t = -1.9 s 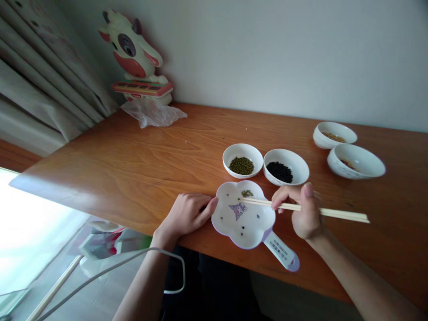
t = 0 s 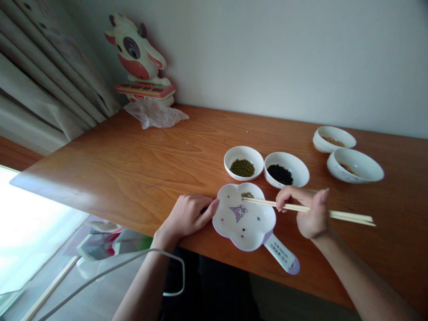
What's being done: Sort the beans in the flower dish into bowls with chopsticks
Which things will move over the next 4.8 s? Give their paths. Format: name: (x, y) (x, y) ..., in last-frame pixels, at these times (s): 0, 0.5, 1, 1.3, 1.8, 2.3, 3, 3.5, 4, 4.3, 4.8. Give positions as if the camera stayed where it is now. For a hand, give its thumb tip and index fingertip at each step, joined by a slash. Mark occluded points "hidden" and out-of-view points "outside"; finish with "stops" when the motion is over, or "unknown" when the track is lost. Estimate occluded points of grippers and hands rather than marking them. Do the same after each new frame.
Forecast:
right hand: (329, 193)/(282, 213) (323, 193)/(279, 212) (326, 191)/(281, 213) (322, 190)/(280, 212) (325, 190)/(282, 213) (312, 190)/(281, 214) (319, 188)/(284, 213) (313, 190)/(280, 212) stops

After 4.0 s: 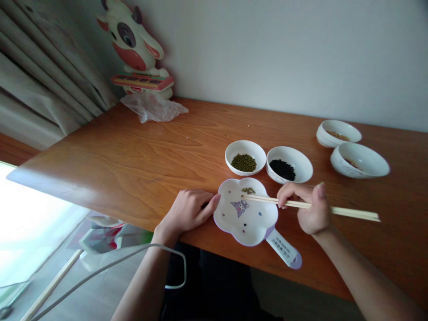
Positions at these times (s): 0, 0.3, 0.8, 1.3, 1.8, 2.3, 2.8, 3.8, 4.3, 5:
pair of wooden chopsticks: (307, 206) (306, 207) (306, 205) (306, 203) (296, 180) (287, 180) (289, 199) (308, 201) (304, 202) (303, 208)
right hand: (317, 187)/(282, 209) (315, 188)/(281, 209) (317, 186)/(281, 209) (323, 181)/(282, 206) (288, 179)/(289, 182) (284, 176)/(276, 182) (273, 197)/(264, 210) (299, 190)/(280, 203) (294, 191)/(277, 206) (288, 199)/(274, 207)

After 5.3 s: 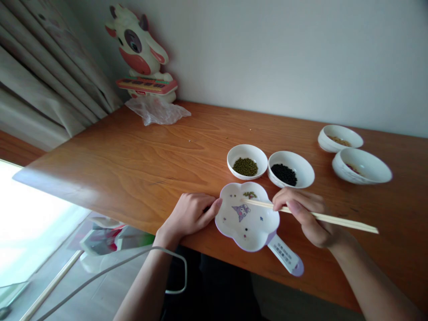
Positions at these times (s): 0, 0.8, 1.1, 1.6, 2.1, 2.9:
pair of wooden chopsticks: (307, 215) (294, 219) (296, 218) (307, 211) (296, 214) (334, 201)
small yellow bean: (235, 196) (235, 196) (235, 196) (235, 196) (236, 198) (262, 172)
right hand: (289, 205)/(278, 213) (290, 207)/(269, 215) (292, 202)/(270, 215) (321, 197)/(280, 211) (299, 199)/(272, 213) (394, 191)/(324, 199)

